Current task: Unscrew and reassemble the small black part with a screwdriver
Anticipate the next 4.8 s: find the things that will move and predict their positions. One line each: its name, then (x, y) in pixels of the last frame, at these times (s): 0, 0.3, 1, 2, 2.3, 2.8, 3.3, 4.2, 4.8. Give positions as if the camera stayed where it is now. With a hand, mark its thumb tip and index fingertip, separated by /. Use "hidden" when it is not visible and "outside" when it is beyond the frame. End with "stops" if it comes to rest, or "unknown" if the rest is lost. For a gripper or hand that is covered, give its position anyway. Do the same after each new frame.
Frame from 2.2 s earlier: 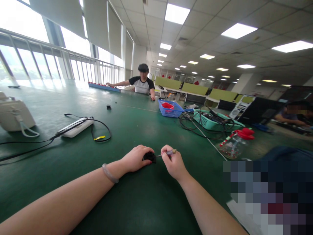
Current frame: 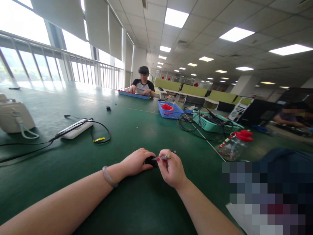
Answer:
clear-handled screwdriver: (162, 157) (162, 154) hidden (169, 151) (170, 155) (179, 153) (186, 150) (167, 152) (165, 154)
black plastic housing block: (151, 161) (151, 161) (150, 160) (149, 158) (146, 157) (147, 158) (148, 158) (149, 156) (145, 157)
small black insert with metal contacts: (175, 152) (175, 152) hidden (159, 152) (159, 152) (159, 152) (159, 152) (153, 156) (151, 160)
left hand: (153, 167)/(155, 158) (153, 167)/(155, 158) (144, 151)/(150, 149) (151, 163)/(155, 157) (150, 165)/(154, 151) (152, 167)/(156, 153) (151, 166)/(155, 154) (151, 161)/(153, 149) (147, 160)/(152, 148)

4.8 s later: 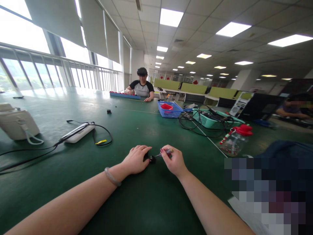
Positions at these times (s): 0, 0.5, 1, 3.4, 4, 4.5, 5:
clear-handled screwdriver: (165, 153) (169, 151) (172, 150) stops
black plastic housing block: (147, 157) (148, 159) (150, 161) (82, 156) stops
left hand: (148, 159)/(152, 147) (158, 171)/(160, 161) (151, 164)/(154, 161) (75, 145)/(81, 143) (80, 149)/(86, 146) (81, 152)/(89, 147) (79, 154)/(89, 148)

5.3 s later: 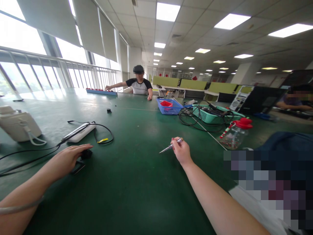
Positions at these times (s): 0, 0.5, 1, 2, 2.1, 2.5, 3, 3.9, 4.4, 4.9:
clear-handled screwdriver: (171, 146) (171, 146) (171, 146) (171, 146) (171, 146) (171, 146) (171, 146) (167, 141) (164, 151) (159, 157)
black plastic housing block: (87, 154) (87, 154) (88, 152) (87, 155) (87, 155) (89, 154) (87, 153) (154, 151) (150, 149) (149, 149)
flat black plastic cover: (78, 167) (78, 167) (78, 167) (74, 169) (74, 169) (87, 151) (85, 153) hidden hidden hidden
left hand: (82, 154)/(91, 145) (87, 147)/(85, 146) (90, 145)/(83, 147) (72, 172)/(78, 154) (73, 171)/(78, 153) (89, 154)/(92, 144) (89, 155)/(91, 146) (155, 153)/(156, 150) (152, 152)/(152, 145) (151, 152)/(152, 146)
right hand: (172, 139)/(172, 145) (172, 139)/(171, 144) (172, 139)/(171, 145) (171, 139)/(171, 146) (171, 139)/(171, 146) (171, 139)/(171, 145) (171, 139)/(170, 146) (165, 142)/(163, 142) (161, 149)/(160, 154) (155, 157)/(155, 158)

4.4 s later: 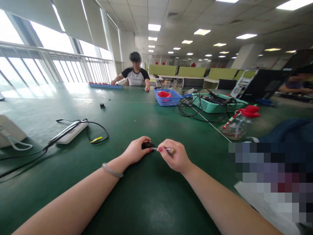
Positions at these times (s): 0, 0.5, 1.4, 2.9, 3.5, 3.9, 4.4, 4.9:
clear-handled screwdriver: (163, 149) (159, 156) (160, 159) (159, 158) (159, 159) (160, 159) (161, 157) (158, 158)
right hand: (160, 148)/(159, 153) (154, 157)/(154, 158) (153, 161)/(156, 159) (155, 159)/(156, 159) (155, 159)/(156, 159) (154, 159)/(155, 159) (157, 158)/(156, 159) (155, 158)/(154, 161)

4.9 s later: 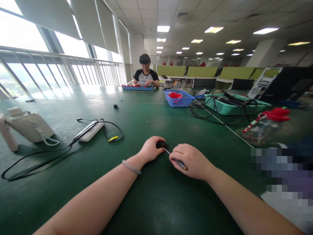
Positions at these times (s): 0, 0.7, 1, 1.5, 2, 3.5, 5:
clear-handled screwdriver: (176, 160) (178, 158) (177, 161) (178, 155) (184, 145) (185, 150) (184, 143)
right hand: (173, 160)/(172, 162) (174, 158)/(173, 159) (172, 160)/(172, 162) (175, 155)/(173, 157) (180, 143)/(180, 146) (179, 147)/(179, 152) (182, 141)/(181, 143)

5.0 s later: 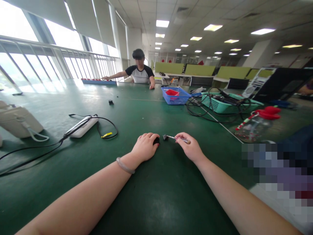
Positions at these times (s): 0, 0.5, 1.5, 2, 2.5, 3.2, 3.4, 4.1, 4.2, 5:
black plastic housing block: (156, 140) (160, 146) (79, 150) (78, 150) (79, 151) (88, 155) (85, 154) (84, 154) (86, 155) (162, 142)
small black insert with metal contacts: (165, 137) (164, 146) (85, 141) hidden hidden hidden hidden hidden hidden hidden
flat black plastic cover: hidden hidden hidden hidden hidden hidden (68, 153) (85, 151) (86, 152) hidden
left hand: (159, 144)/(160, 137) (166, 150)/(166, 144) (84, 144)/(84, 142) (75, 141)/(78, 138) (80, 138)/(73, 141) (87, 149)/(87, 142) (74, 151)/(73, 142) (89, 154)/(88, 140) (89, 156)/(89, 141) (162, 146)/(167, 140)
right hand: (176, 137)/(176, 140) (185, 132)/(182, 140) (185, 132)/(181, 139) (183, 133)/(180, 140) (182, 134)/(179, 140) (181, 134)/(179, 140) (181, 134)/(178, 140) (181, 135)/(178, 141) (181, 134)/(178, 141) (174, 141)/(174, 139)

